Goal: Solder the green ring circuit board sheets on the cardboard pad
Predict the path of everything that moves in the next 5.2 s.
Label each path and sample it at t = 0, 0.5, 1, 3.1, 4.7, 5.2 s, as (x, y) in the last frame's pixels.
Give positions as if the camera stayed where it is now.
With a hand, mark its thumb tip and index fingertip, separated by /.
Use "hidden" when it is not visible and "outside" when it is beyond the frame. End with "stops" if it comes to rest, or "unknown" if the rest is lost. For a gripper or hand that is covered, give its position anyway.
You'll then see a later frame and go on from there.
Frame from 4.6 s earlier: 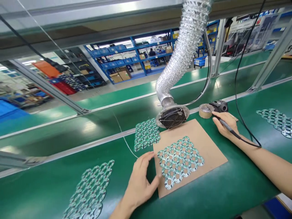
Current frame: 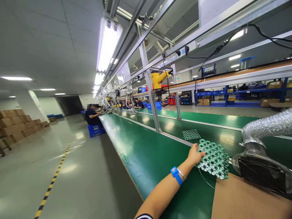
green ring circuit board sheet: (214, 159) outside outside outside stops
left hand: (203, 149)/(200, 147) (242, 211)/(237, 193) outside/(239, 200) (215, 188)/(216, 189) unknown

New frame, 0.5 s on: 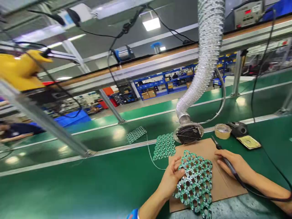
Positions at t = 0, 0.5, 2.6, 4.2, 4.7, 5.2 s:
black and grey soldering iron: (227, 162) (228, 168) hidden hidden hidden hidden
thin silver solder wire: (150, 153) (150, 153) (150, 153) (150, 153) (150, 153) (149, 174)
left hand: (186, 169)/(182, 158) (186, 177)/(185, 161) (169, 167)/(170, 167) unknown

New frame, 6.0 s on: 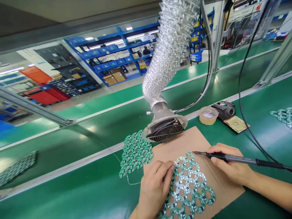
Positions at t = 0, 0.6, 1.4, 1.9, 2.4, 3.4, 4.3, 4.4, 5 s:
black and grey soldering iron: (233, 158) (232, 159) (233, 160) (234, 161) (238, 162) (236, 163) (228, 177) (227, 178) (232, 174)
thin silver solder wire: (127, 175) (129, 175) (131, 174) (132, 174) (133, 174) (136, 173) (134, 173) (135, 174) (137, 171)
left hand: (172, 168)/(175, 164) (172, 171)/(176, 166) (175, 169)/(178, 165) (176, 171)/(180, 166) (178, 174)/(181, 168) (182, 177)/(186, 171) (177, 175)/(178, 178) (177, 175)/(178, 177) (178, 176)/(180, 174)
right hand: (213, 156)/(208, 153) (212, 159)/(206, 155) (213, 159)/(207, 156) (214, 160)/(208, 157) (216, 162)/(211, 159) (216, 165)/(210, 162) (213, 176)/(205, 167) (212, 177)/(204, 168) (217, 174)/(210, 166)

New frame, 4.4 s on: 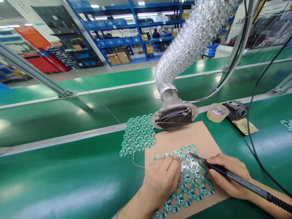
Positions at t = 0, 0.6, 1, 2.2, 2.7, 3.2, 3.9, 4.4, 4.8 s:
black and grey soldering iron: (230, 175) (237, 172) (250, 168) (247, 169) (248, 170) (250, 171) stops
thin silver solder wire: (133, 156) (138, 154) (141, 156) (143, 155) (144, 155) (144, 154) (145, 153) (145, 153) (142, 154)
left hand: (179, 164)/(179, 167) (180, 165)/(182, 164) (185, 171)/(189, 167) (188, 172)/(192, 168) (189, 174)/(194, 169) (190, 176)/(195, 170) (194, 180)/(196, 172) (192, 176)/(196, 171) (188, 177)/(192, 177)
right hand: (213, 172)/(208, 162) (219, 169)/(214, 162) (227, 164)/(223, 160) (226, 168)/(221, 164) (228, 169)/(223, 166) (230, 172)/(225, 168) (229, 173)/(223, 170) stops

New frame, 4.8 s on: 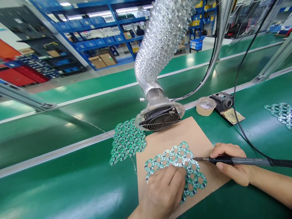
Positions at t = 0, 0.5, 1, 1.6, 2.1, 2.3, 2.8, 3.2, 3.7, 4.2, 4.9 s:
black and grey soldering iron: (236, 161) (236, 160) (236, 163) (227, 176) (240, 167) (246, 162) (243, 163) (241, 165) (244, 165) (241, 165) (245, 165)
thin silver solder wire: (131, 159) (130, 153) (130, 160) (129, 161) (132, 157) (132, 155) (132, 164) stops
left hand: (181, 174)/(185, 173) (185, 172)/(188, 166) (180, 173)/(183, 171) (179, 174)/(182, 173) (175, 174)/(179, 175) (178, 177)/(179, 180) (186, 181)/(188, 182) (185, 182)/(186, 185) (187, 183)/(188, 186) stops
right hand: (219, 164)/(214, 161) (219, 163)/(214, 161) (219, 166)/(213, 161) (214, 178)/(204, 169) (222, 166)/(216, 159) (226, 161)/(222, 156) (224, 165)/(220, 161) (222, 166)/(218, 163) (224, 167)/(220, 163) (222, 167)/(218, 163) (225, 167)/(220, 164)

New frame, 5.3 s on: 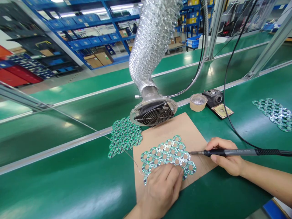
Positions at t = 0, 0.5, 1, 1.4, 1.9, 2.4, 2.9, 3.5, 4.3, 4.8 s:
black and grey soldering iron: (228, 153) (227, 153) (230, 153) (229, 153) (229, 153) (229, 154) (231, 154) (228, 152) (224, 167) (224, 170)
left hand: (179, 172)/(180, 174) (179, 172)/(181, 175) (179, 174)/(181, 177) (180, 174)/(182, 176) (181, 174)/(183, 175) (181, 175)/(182, 178) (180, 172)/(182, 173) (180, 164)/(182, 165) (173, 176)/(177, 174) (175, 176)/(178, 174)
right hand: (212, 156)/(209, 153) (210, 156)/(207, 153) (214, 157)/(210, 155) (213, 158)/(210, 155) (213, 157)/(210, 155) (213, 159)/(209, 157) (214, 158)/(210, 155) (211, 154)/(207, 151) (211, 172)/(203, 165) (211, 173)/(202, 167)

